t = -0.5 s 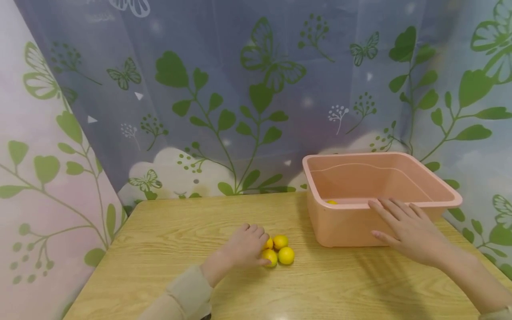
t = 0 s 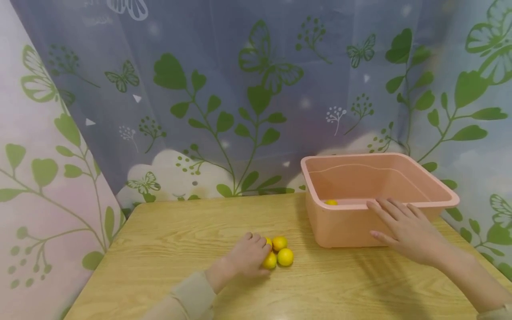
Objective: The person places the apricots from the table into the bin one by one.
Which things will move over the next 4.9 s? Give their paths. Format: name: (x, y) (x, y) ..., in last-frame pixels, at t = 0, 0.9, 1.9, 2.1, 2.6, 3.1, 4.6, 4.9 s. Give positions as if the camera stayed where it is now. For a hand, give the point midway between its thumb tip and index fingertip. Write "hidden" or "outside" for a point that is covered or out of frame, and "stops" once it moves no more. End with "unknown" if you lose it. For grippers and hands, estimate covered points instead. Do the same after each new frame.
yellow apricot: (270, 260) (272, 244) (294, 207) (301, 200) (319, 189) (334, 186) hidden hidden
left hand: (268, 256) (270, 241) (290, 206) (295, 200) (313, 189) (325, 185) (276, 221) (267, 229)

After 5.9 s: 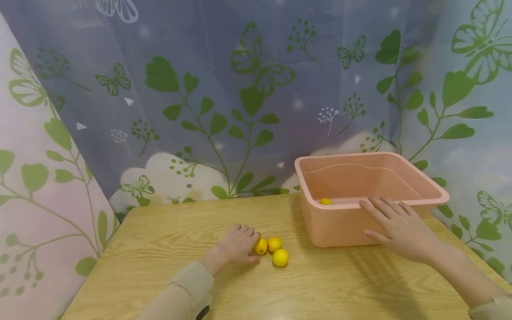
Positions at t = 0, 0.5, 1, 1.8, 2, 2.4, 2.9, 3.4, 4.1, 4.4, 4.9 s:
orange-yellow apricot with dark spot: (260, 246) (263, 250) (258, 246) (267, 221) (273, 216) (287, 207) (304, 191) (319, 182) hidden hidden hidden
left hand: (259, 244) (262, 246) (257, 244) (265, 220) (270, 215) (282, 205) (298, 191) (313, 183) (324, 181) (319, 180) (296, 193)

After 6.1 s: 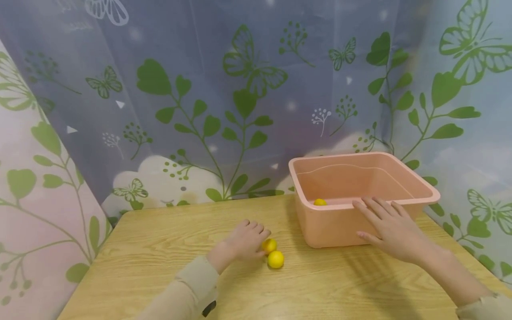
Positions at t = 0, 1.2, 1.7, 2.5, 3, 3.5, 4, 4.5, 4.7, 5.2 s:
yellow apricot: (270, 246) (268, 247) (265, 245) (278, 242) (287, 232) (293, 213) (305, 195) (318, 188) (322, 186) (353, 199)
left hand: (267, 239) (267, 243) (265, 241) (277, 240) (285, 230) (292, 213) (303, 195) (312, 191) (317, 188) (315, 187)

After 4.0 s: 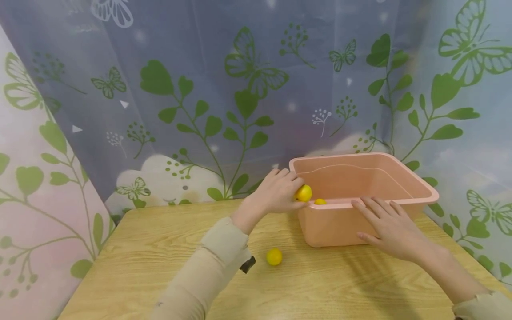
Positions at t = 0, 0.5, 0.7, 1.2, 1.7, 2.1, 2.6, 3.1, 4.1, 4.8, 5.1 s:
yellow apricot: (303, 193) (316, 187) (320, 185) (351, 197) stops
yellow apricot: (274, 257) (274, 257) (274, 257) (274, 257) (274, 257) (274, 257) (274, 257) (274, 256) (273, 251) (267, 224) (270, 211)
left hand: (302, 194) (312, 190) (316, 187) (315, 186) (286, 193) (273, 214) (272, 241) (272, 250) (272, 247) (266, 223) (269, 212)

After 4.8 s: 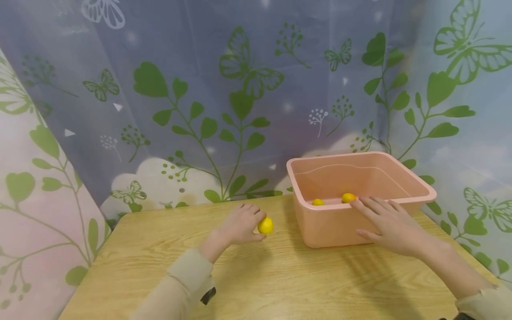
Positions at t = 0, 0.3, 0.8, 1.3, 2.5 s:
yellow apricot: (265, 226) (268, 213) (274, 199) (289, 185) hidden
left hand: (264, 225) (267, 213) (273, 200) (285, 188) unknown

